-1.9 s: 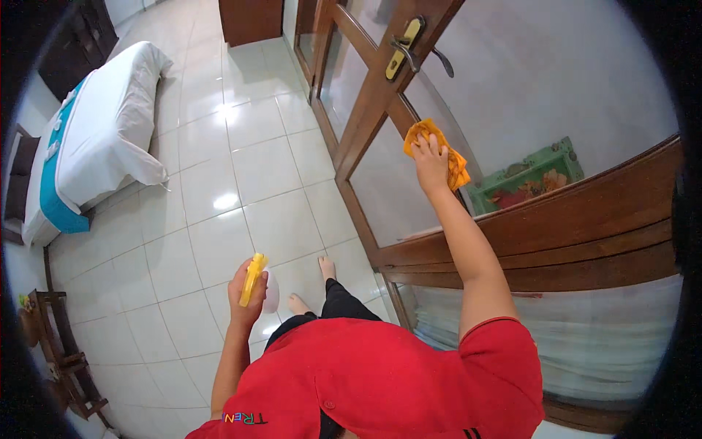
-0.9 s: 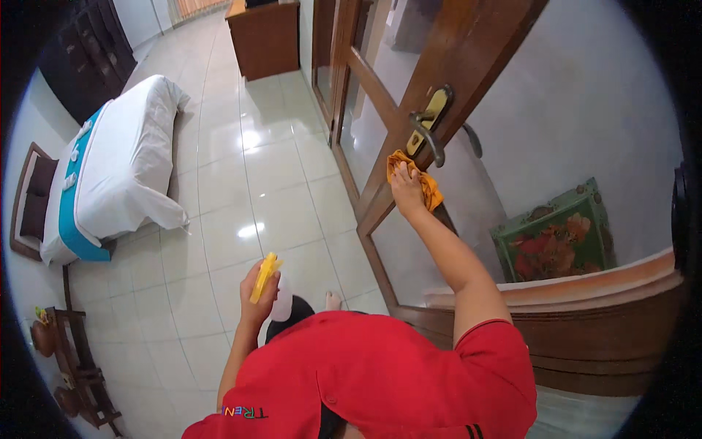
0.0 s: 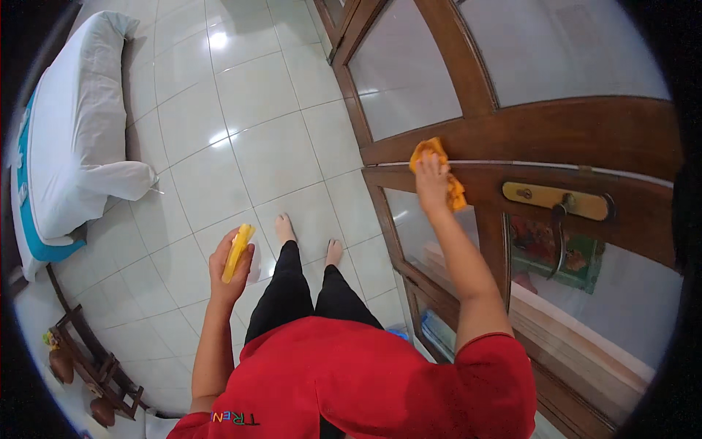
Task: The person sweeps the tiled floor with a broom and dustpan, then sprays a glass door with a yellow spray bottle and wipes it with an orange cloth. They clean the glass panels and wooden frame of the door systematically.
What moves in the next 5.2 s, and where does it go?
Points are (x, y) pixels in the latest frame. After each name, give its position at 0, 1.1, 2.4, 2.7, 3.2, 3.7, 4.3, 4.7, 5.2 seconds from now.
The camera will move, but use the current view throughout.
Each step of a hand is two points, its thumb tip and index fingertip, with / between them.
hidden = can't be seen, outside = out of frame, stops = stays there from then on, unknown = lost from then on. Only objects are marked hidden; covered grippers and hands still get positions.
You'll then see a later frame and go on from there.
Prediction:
orange cloth: (437, 170) (393, 164) (512, 175) (668, 258) hidden hidden hidden hidden hidden
spray bottle with yellow trigger: (241, 257) (243, 240) (243, 250) (237, 245) (257, 243) (261, 248) (265, 248) (268, 250) (253, 244)
left hand: (251, 246)/(244, 229) (248, 237)/(245, 226) (250, 245)/(244, 223) (249, 231)/(244, 209) (271, 233)/(270, 209) (280, 242)/(279, 219) (281, 240)/(280, 218) (281, 242)/(279, 220) (265, 234)/(262, 212)
right hand: (422, 177)/(422, 162) (383, 172)/(384, 166) (499, 175)/(505, 154) (634, 282)/(666, 266) (643, 317)/(663, 309) unknown

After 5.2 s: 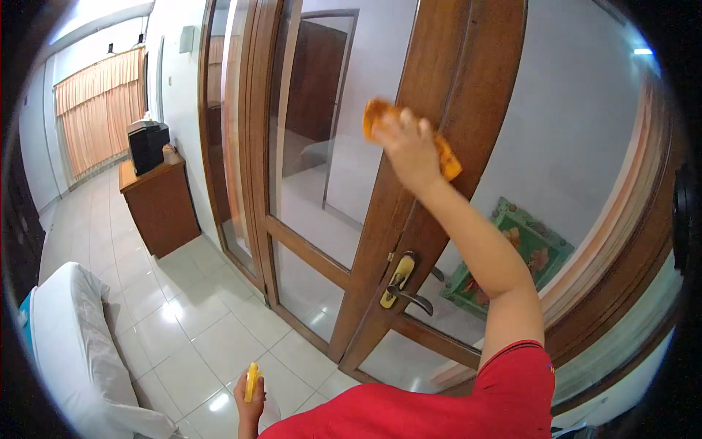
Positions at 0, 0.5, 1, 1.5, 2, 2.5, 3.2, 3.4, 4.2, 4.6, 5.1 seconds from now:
orange cloth: (408, 134) (435, 34) (491, 32) (432, 161) (397, 254) (396, 248) (351, 281) (326, 265) (268, 224) (259, 194) (252, 163)
spray bottle with yellow trigger: (257, 390) (264, 383) (262, 379) (264, 389) (258, 400) (245, 405) (219, 405) (215, 385) (203, 326) (194, 301) (164, 265)
left hand: (260, 378)/(254, 371) (270, 374)/(265, 367) (269, 370)/(264, 361) (269, 378)/(263, 368) (261, 389)/(256, 380) (248, 394)/(242, 385) (220, 393)/(215, 385) (216, 374)/(211, 369) (204, 315)/(198, 312) (196, 290)/(192, 287) (167, 257)/(167, 254)
right hand: (390, 143)/(381, 128) (421, 41)/(412, 21) (485, 57)/(473, 28) (433, 178)/(419, 161) (377, 265)/(379, 261) (381, 253)/(375, 249) (341, 290)/(336, 283) (318, 275)/(313, 266) (260, 230)/(258, 222) (253, 200)/(249, 191) (247, 169)/(243, 159)

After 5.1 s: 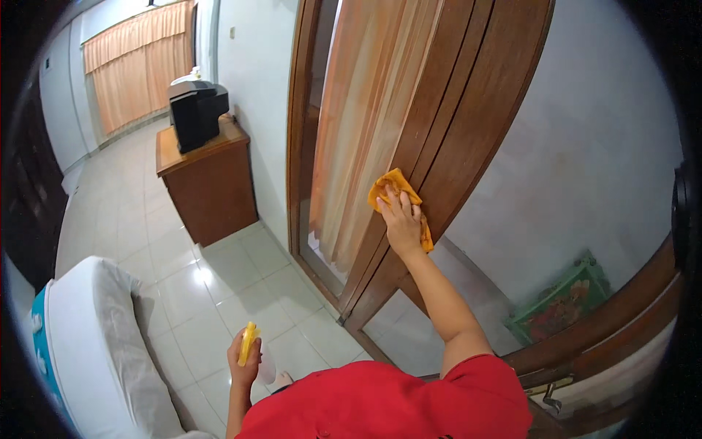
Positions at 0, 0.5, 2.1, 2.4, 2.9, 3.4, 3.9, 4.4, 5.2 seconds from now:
orange cloth: (399, 202) (428, 132) (479, 3) outside outside outside (469, 39) (420, 158) (406, 228)
spray bottle with yellow trigger: (253, 350) (235, 325) (266, 234) (275, 238) (271, 233) (267, 244) (262, 244) (261, 246) (258, 241)
left hand: (257, 340)/(253, 330) (241, 315)/(240, 307) (268, 255)/(274, 231) (270, 262)/(278, 239) (273, 244)/(281, 233) (274, 248)/(279, 242) (271, 246)/(274, 242) (269, 248)/(273, 244) (267, 243)/(271, 240)
right hand: (389, 208)/(383, 191) (416, 145)/(407, 118) (475, 7)/outside unknown

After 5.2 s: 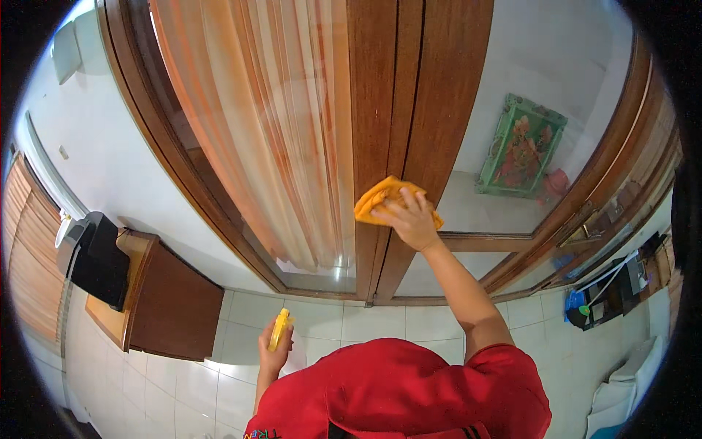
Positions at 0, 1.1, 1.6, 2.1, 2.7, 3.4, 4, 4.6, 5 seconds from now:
orange cloth: (395, 203) (397, 231) (384, 241) (381, 244) (380, 240) (376, 253) (369, 286) (373, 272) (355, 262)
spray bottle with yellow trigger: (280, 333) (298, 334) (303, 347) (313, 364) (320, 374) (343, 388) (377, 392) (365, 385) (360, 377)
left hand: (290, 326)/(287, 319) (306, 324)/(299, 315) (310, 335)/(303, 329) (316, 354)/(307, 350) (322, 364)/(314, 362) (343, 378)/(335, 377) (376, 384)/(368, 386) (364, 377)/(355, 379) (354, 367)/(343, 369)
right hand: (393, 213)/(377, 208) (397, 243)/(380, 241) (386, 256)/(373, 254) (382, 260)/(372, 258) (383, 254)/(376, 253) (381, 263)/(374, 263) (375, 294)/(371, 292) (379, 281)/(376, 280) (359, 272)/(353, 274)

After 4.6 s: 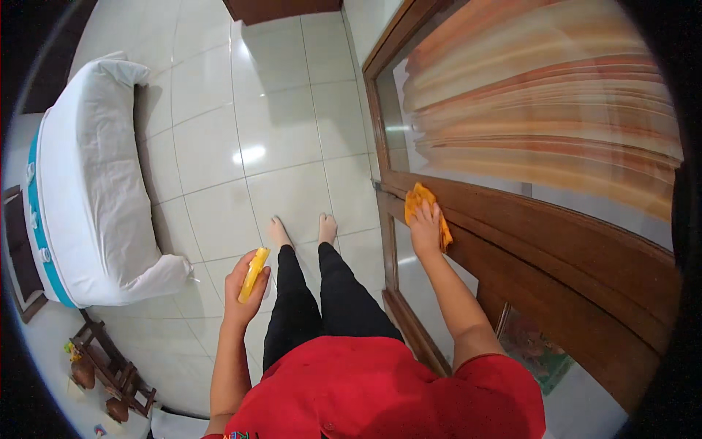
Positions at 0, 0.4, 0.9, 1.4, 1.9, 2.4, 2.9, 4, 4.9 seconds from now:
orange cloth: (427, 213) (444, 201) (474, 143) hidden hidden hidden hidden (550, 9) hidden
spray bottle with yellow trigger: (254, 277) (260, 288) (237, 237) (142, 155) (161, 70) outside outside outside outside
left hand: (267, 271)/(260, 255) (272, 275)/(264, 256) (252, 244)/(247, 218) (148, 124)/(154, 103) (175, 53)/(184, 37) outside outside outside outside
right hand: (414, 223)/(415, 217) (429, 209)/(426, 198) (473, 182)/(480, 149) unknown

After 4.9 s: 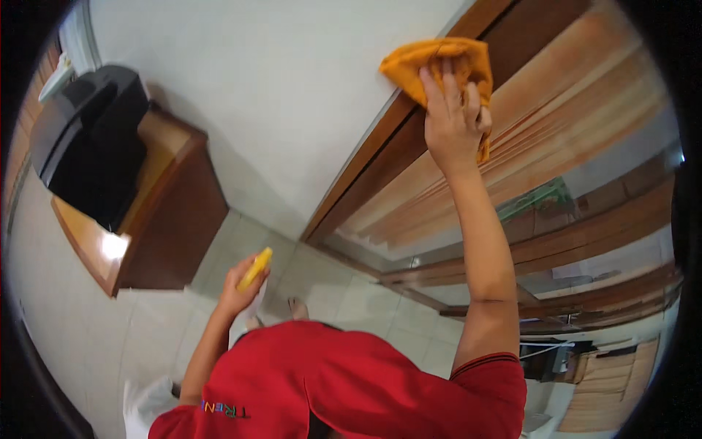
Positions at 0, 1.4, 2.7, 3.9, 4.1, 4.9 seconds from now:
orange cloth: (443, 79) (334, 243) (391, 220) (477, 401) (476, 409) (507, 438)
spray bottle with yellow trigger: (254, 275) (256, 335) (250, 330) (451, 367) (461, 374) (529, 397)
left hand: (266, 273)/(263, 261) (258, 327)/(250, 324) (259, 321)/(251, 308) (454, 373)/(464, 355) (466, 380)/(476, 364) (524, 404)/(535, 395)
right hand: (438, 103)/(428, 73) (335, 252)/(334, 248) (391, 230)/(390, 215) (469, 407)/(482, 401) (470, 415)/(483, 411) outside

